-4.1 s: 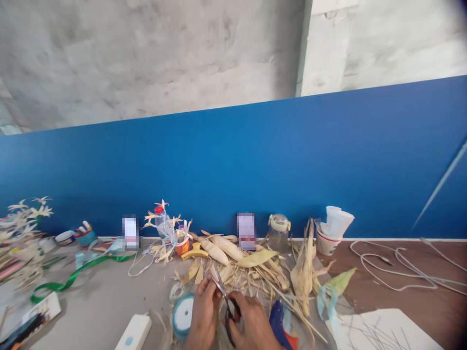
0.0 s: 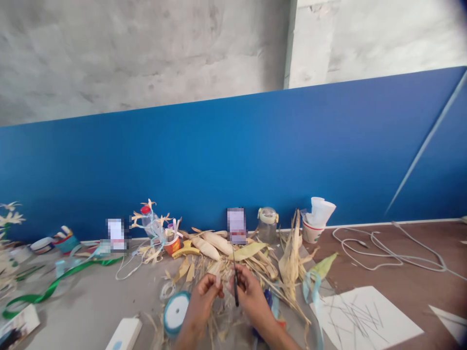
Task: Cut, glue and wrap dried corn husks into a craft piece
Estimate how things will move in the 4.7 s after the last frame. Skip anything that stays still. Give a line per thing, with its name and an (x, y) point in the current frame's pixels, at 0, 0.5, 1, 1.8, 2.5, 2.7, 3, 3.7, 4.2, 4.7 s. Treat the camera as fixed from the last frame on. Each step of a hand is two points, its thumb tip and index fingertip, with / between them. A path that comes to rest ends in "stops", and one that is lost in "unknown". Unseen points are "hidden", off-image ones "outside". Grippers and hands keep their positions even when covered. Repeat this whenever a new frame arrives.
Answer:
black-handled scissors: (236, 279) (235, 276) (233, 288) (227, 297) (228, 297) (228, 298) (229, 298) (231, 294) (229, 299) (228, 298)
small dried corn husk piece: (218, 279) (225, 285) (216, 281) (208, 276) stops
left hand: (222, 279)/(220, 288) (230, 288)/(223, 295) (216, 275)/(213, 281) (210, 274)/(208, 280) (211, 275)/(210, 280) (211, 274)/(209, 282) (210, 274)/(208, 281) (207, 273)/(206, 279) stops
right hand: (228, 283)/(227, 268) (232, 287)/(229, 268) (230, 293)/(225, 276) (235, 310)/(224, 298) (235, 311)/(226, 301) (235, 310)/(226, 299) (235, 310)/(227, 301) (236, 306)/(229, 300) (233, 311)/(227, 303) (237, 313)/(227, 304)

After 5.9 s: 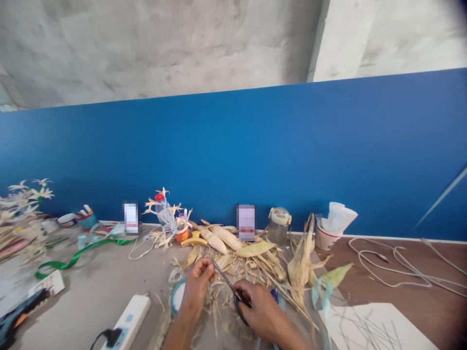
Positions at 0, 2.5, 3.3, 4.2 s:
black-handled scissors: (234, 293) (226, 272) (231, 272) (231, 272)
small dried corn husk piece: (213, 264) (216, 269) (228, 272) (230, 273)
left hand: (214, 263)/(213, 268) (216, 264)/(214, 270) (227, 270)/(226, 270) (230, 272)/(228, 278)
right hand: (240, 304)/(232, 298) (230, 267)/(226, 266) (231, 273)/(233, 282) (234, 277)/(234, 285)

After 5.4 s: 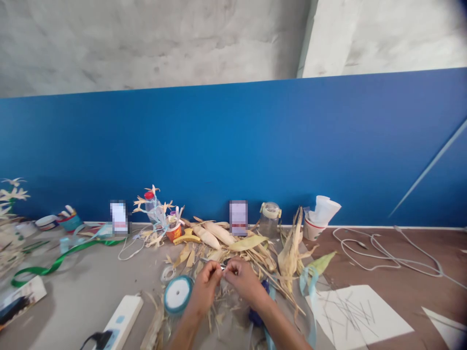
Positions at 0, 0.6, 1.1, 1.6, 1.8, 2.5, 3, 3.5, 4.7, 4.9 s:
small dried corn husk piece: (222, 269) (229, 266) (226, 269) (232, 272) (236, 269) (242, 266) (244, 263) (247, 264) (228, 271) (228, 271)
left hand: (223, 267)/(219, 277) (220, 267)/(219, 262) (223, 271)/(223, 271) (222, 273)/(227, 279) (226, 274)/(230, 278) outside outside (226, 276)/(222, 276) (228, 269)/(226, 270) (228, 269)/(226, 271)
right hand: (227, 273)/(229, 280) (231, 265)/(233, 273) (228, 265)/(231, 272) (237, 269)/(234, 271) (238, 268)/(236, 269) (242, 264)/(241, 267) (244, 263)/(243, 267) (246, 262)/(244, 264) (232, 266)/(228, 272) (231, 266)/(228, 273)

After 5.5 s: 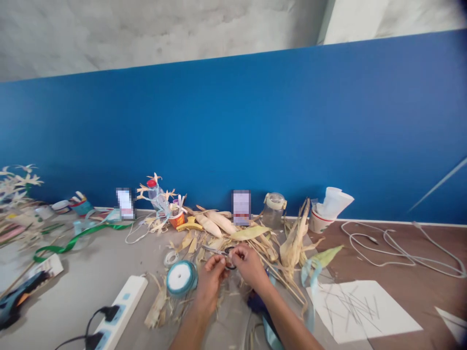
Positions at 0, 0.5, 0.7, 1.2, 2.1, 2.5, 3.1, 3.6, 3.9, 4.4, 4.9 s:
small dried corn husk piece: (227, 258) (226, 268) (228, 267) (230, 266) (221, 262) (222, 262) (220, 267) (226, 267) (222, 269) (221, 270) (226, 265)
left hand: (227, 258)/(227, 261) (206, 248)/(207, 250) (209, 249)/(208, 252) (223, 307)/(230, 315) (219, 255)/(218, 253) (219, 255)/(218, 260) (217, 259)/(219, 254) (219, 258)/(218, 258) (216, 255)/(217, 262) (216, 256)/(219, 266) (223, 258)/(222, 270)
right hand: (233, 255)/(232, 262) (233, 268)/(228, 274) (232, 286)/(225, 292) (235, 273)/(230, 280) (231, 287)/(225, 289) (229, 268)/(225, 273) (225, 275)/(222, 280) (228, 263)/(229, 268) (223, 268)/(224, 274) (221, 272)/(221, 278) (226, 260)/(229, 264)

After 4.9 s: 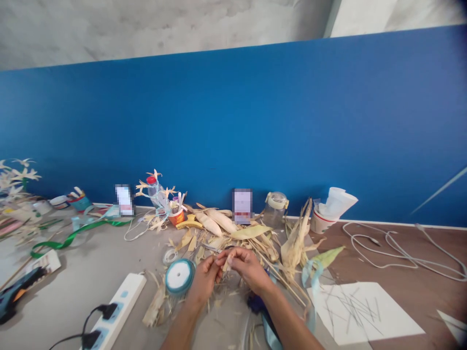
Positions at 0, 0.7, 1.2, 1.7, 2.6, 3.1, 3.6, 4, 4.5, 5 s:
small dried corn husk piece: (227, 264) (237, 253) (240, 250) (239, 251) (238, 266) (256, 268) (246, 270) (247, 269) (244, 270) (253, 267)
left hand: (223, 258)/(222, 269) (194, 248)/(195, 245) (194, 250)/(198, 249) (191, 247)/(193, 246) (235, 275)/(239, 273) unknown
right hand: (226, 260)/(230, 264) (237, 250)/(240, 253) (241, 247)/(243, 251) (239, 249)/(241, 252) (239, 260)/(241, 264) (264, 265)/(257, 267) (255, 268)/(249, 272) (257, 265)/(250, 269) (256, 269)/(248, 272) (260, 262)/(257, 267)

